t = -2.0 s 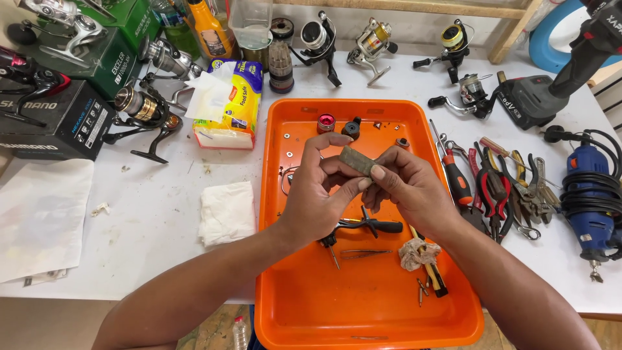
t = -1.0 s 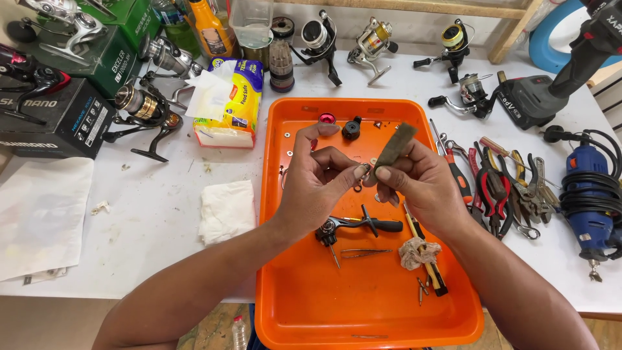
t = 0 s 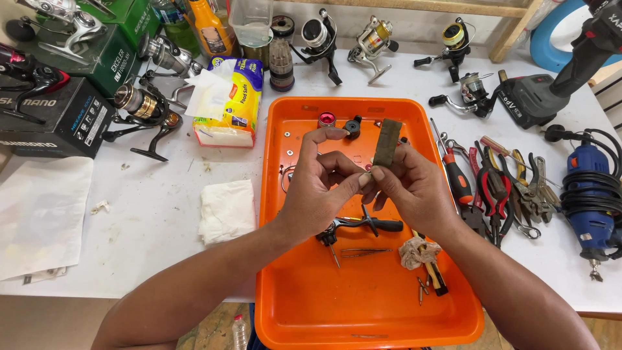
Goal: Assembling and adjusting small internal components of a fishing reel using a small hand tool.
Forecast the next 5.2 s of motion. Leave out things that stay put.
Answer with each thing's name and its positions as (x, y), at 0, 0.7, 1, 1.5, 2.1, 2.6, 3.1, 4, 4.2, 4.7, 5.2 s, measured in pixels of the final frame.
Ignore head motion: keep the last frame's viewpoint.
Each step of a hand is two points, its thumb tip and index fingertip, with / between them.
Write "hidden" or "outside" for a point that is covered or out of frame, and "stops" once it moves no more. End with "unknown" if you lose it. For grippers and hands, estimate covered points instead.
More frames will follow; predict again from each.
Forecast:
olive-green sandpaper strip: (386, 146) (384, 145) (382, 145) (382, 148) (381, 149) (379, 148) (373, 152) (374, 150) (379, 149) (378, 151) (369, 157)
right hand: (375, 170)/(371, 167) (373, 175)/(368, 171) (373, 174)/(367, 174) (372, 179)/(366, 170) (369, 178)/(363, 173) (370, 178)/(364, 176) (370, 183)/(363, 175) (369, 182)/(365, 177) (368, 179)/(365, 177) (369, 182)/(363, 178) (368, 187)/(364, 181)

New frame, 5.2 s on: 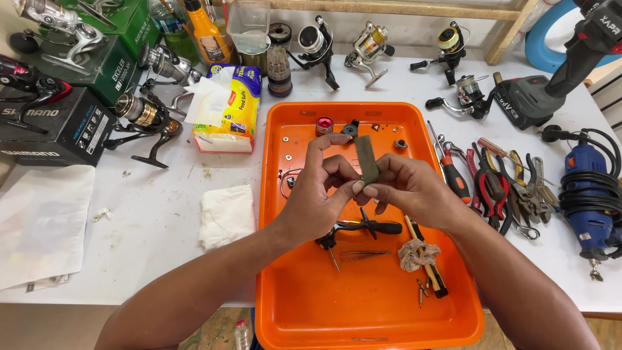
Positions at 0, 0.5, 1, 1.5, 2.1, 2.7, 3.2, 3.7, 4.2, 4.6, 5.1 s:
olive-green sandpaper strip: (366, 160) (368, 162) (366, 161) (369, 160) (375, 160) (382, 154) (379, 155) stops
right hand: (366, 190)/(363, 184) (366, 191)/(363, 184) (365, 190)/(362, 182) (364, 189)/(362, 180) (364, 188)/(359, 180) (368, 183)/(361, 178) (368, 185)/(363, 180) (365, 189)/(362, 180) (367, 184)/(359, 177) (367, 188)/(360, 178) (367, 186)/(357, 170)

